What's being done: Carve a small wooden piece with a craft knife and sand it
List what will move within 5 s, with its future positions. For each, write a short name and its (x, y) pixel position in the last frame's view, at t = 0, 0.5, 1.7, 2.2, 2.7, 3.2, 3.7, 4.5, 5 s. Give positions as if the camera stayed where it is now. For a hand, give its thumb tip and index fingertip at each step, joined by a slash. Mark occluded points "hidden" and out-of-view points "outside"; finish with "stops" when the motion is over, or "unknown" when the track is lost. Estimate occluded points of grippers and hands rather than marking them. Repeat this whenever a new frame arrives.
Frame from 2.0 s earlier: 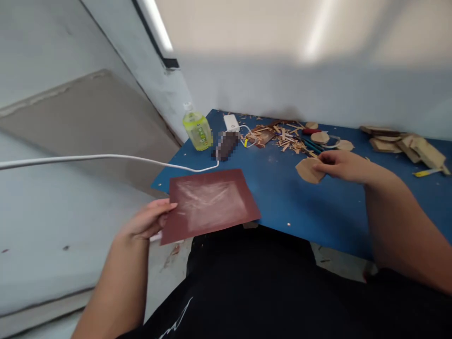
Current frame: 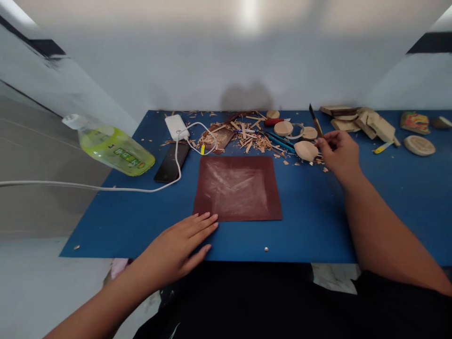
sandpaper sheet, maroon with green back: (238, 187) (253, 161) (242, 145) (245, 143) stops
small faceted wooden disc: (306, 151) (306, 151) (264, 153) (225, 155) (215, 152) (212, 158) (211, 155) (221, 161) (226, 158)
craft knife with tan handle: (317, 125) (321, 129) (278, 149) (250, 157) (245, 152) (247, 152) (248, 152) (249, 157) (242, 159)
left hand: (206, 249)/(222, 226) (232, 218)/(238, 193) (225, 154)/(228, 151) (222, 156)/(227, 154) (220, 157)/(219, 147) (206, 145)/(225, 151) (211, 144)/(218, 149) (223, 156)/(225, 155) (226, 165)/(230, 154)
right hand: (319, 140)/(321, 138) (323, 143)/(322, 137) (264, 170)/(270, 145) (243, 167)/(243, 150) (248, 160)/(245, 160) (248, 159)/(245, 159) (248, 159)/(246, 159) (249, 166)/(244, 156) (245, 169)/(238, 151)

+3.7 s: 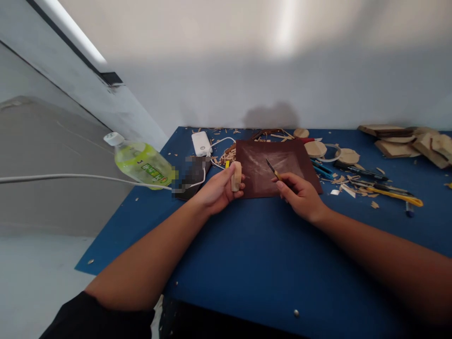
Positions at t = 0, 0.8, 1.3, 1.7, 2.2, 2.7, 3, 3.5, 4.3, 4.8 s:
small faceted wooden disc: (236, 176) (246, 182) (252, 181) (253, 180) (248, 180) (253, 188) (257, 191) (260, 195) stops
craft knife with tan handle: (277, 175) (279, 181) (270, 183) (269, 186) (274, 185) (271, 194) (268, 199) (268, 201) (272, 197) (270, 201)
left hand: (237, 164)/(243, 169) (249, 178)/(250, 175) (253, 190)/(256, 176) (252, 191)/(255, 171) (253, 193)/(256, 168) (260, 211)/(263, 177) (262, 216)/(266, 180) (266, 219)/(266, 185) stops
right hand: (277, 184)/(273, 182) (278, 192)/(272, 179) (273, 195)/(266, 173) (271, 198)/(263, 176) (275, 195)/(266, 186) (271, 201)/(277, 205) (269, 204)/(278, 208) (269, 204)/(277, 207) (272, 201)/(280, 204) (269, 202)/(277, 202)

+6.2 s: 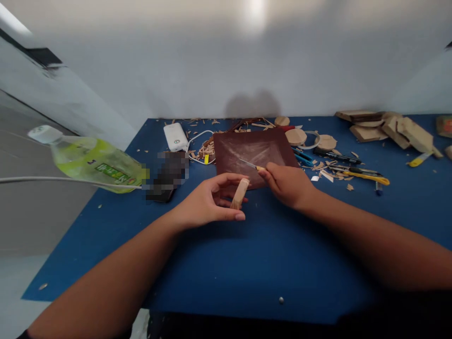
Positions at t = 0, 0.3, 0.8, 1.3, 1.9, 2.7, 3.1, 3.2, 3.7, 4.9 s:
sandpaper sheet, maroon with green back: (254, 156) (254, 156) (254, 156) (260, 171) (262, 188) (261, 193) (261, 193) (261, 193) (263, 200) (267, 210)
small faceted wooden disc: (240, 193) (237, 184) (235, 183) (233, 188) (233, 188) (230, 186) (229, 185) (230, 186) (229, 184) (221, 174)
craft knife with tan handle: (258, 168) (255, 173) (247, 189) (248, 193) (249, 192) (250, 184) (251, 184) (247, 193) (250, 186) (273, 158)
left hand: (243, 218)/(245, 180) (242, 206)/(241, 172) (244, 204)/(239, 169) (246, 207)/(240, 176) (248, 206)/(240, 178) (246, 203)/(238, 175) (244, 201)/(236, 173) (244, 201)/(236, 173) (244, 200)/(236, 172) (235, 182)/(228, 164)
right hand: (258, 176)/(267, 182) (259, 182)/(254, 180) (253, 194)/(257, 198) (249, 199)/(261, 201) (251, 194)/(262, 198) (250, 193)/(262, 198) (250, 193)/(262, 199) (250, 193)/(262, 199) (250, 192)/(262, 199) (265, 162)/(274, 173)

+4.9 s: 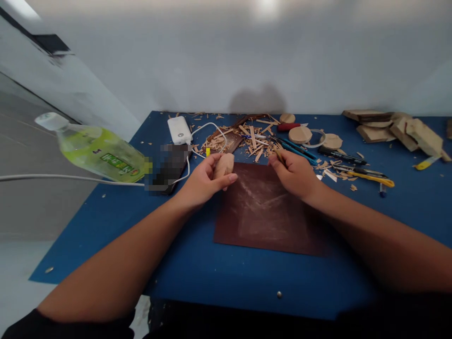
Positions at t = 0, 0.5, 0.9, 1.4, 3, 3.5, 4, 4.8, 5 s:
sandpaper sheet, maroon with green back: (268, 206) (266, 212) (355, 55) (282, 133) (291, 135) stops
small faceted wooden disc: (224, 169) (213, 157) (197, 153) (202, 155) (218, 145) (234, 181) (239, 186) (238, 184) (240, 190)
craft knife with tan handle: (277, 154) (276, 166) outside (301, 144) (306, 127) (263, 173) (255, 193) (257, 185) (255, 192)
left hand: (238, 177)/(231, 159) (227, 162)/(218, 150) (217, 160)/(196, 141) (221, 163)/(201, 142) (232, 157)/(230, 146) (247, 197)/(246, 169) (251, 203)/(248, 176) (252, 200)/(246, 176) (255, 209)/(247, 178)
right hand: (268, 159)/(277, 170) (271, 176)/(276, 174) (418, 74)/(422, 65) (306, 146)/(306, 145) (308, 140)/(305, 142) (264, 175)/(259, 184) (257, 199)/(269, 206) (260, 188)/(269, 196) (257, 194)/(267, 200)

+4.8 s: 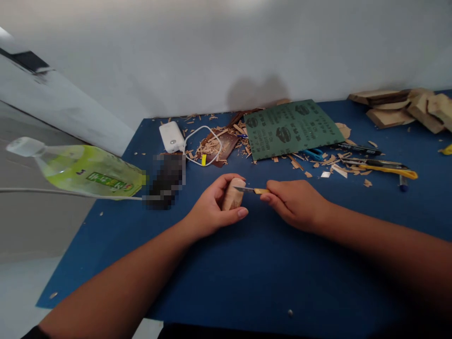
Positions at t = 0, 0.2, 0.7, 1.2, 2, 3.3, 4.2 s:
small faceted wooden disc: (234, 194) (237, 201) (233, 194) (234, 191) (223, 191) (235, 190) (234, 198)
craft knife with tan handle: (257, 191) (255, 199) (254, 195) (256, 185) (263, 169) (255, 192) (253, 200)
left hand: (250, 213)/(244, 183) (255, 221)/(244, 185) (253, 210)/(237, 177) (252, 206)/(237, 177) (210, 173)/(239, 180) (246, 215)/(239, 175) (254, 222)/(239, 189)
right hand: (259, 196)/(271, 201) (257, 203)/(270, 206) (259, 202)/(270, 204) (260, 190)/(273, 191) (266, 180)/(272, 185) (265, 200)/(254, 193) (264, 206)/(251, 198)

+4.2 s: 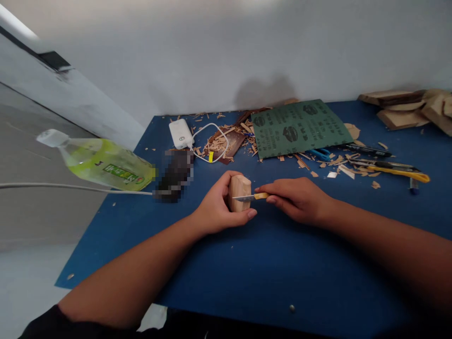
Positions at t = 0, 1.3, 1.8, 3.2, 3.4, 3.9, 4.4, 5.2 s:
craft knife with tan handle: (258, 196) (267, 164) (257, 186) (266, 177) (262, 195) (266, 180) (262, 197) (266, 175)
left hand: (258, 216)/(245, 184) (256, 212)/(243, 184) (257, 206)/(240, 178) (257, 212)/(242, 182) (259, 218)/(246, 187) (257, 229)/(248, 191) (259, 219)/(247, 187) (258, 218)/(244, 185)
right hand: (269, 202)/(256, 194) (276, 174)/(269, 168) (269, 192)/(259, 184) (269, 189)/(268, 186) (265, 200)/(269, 201) (270, 182)/(279, 187) (263, 203)/(272, 203) (270, 179)/(277, 184)

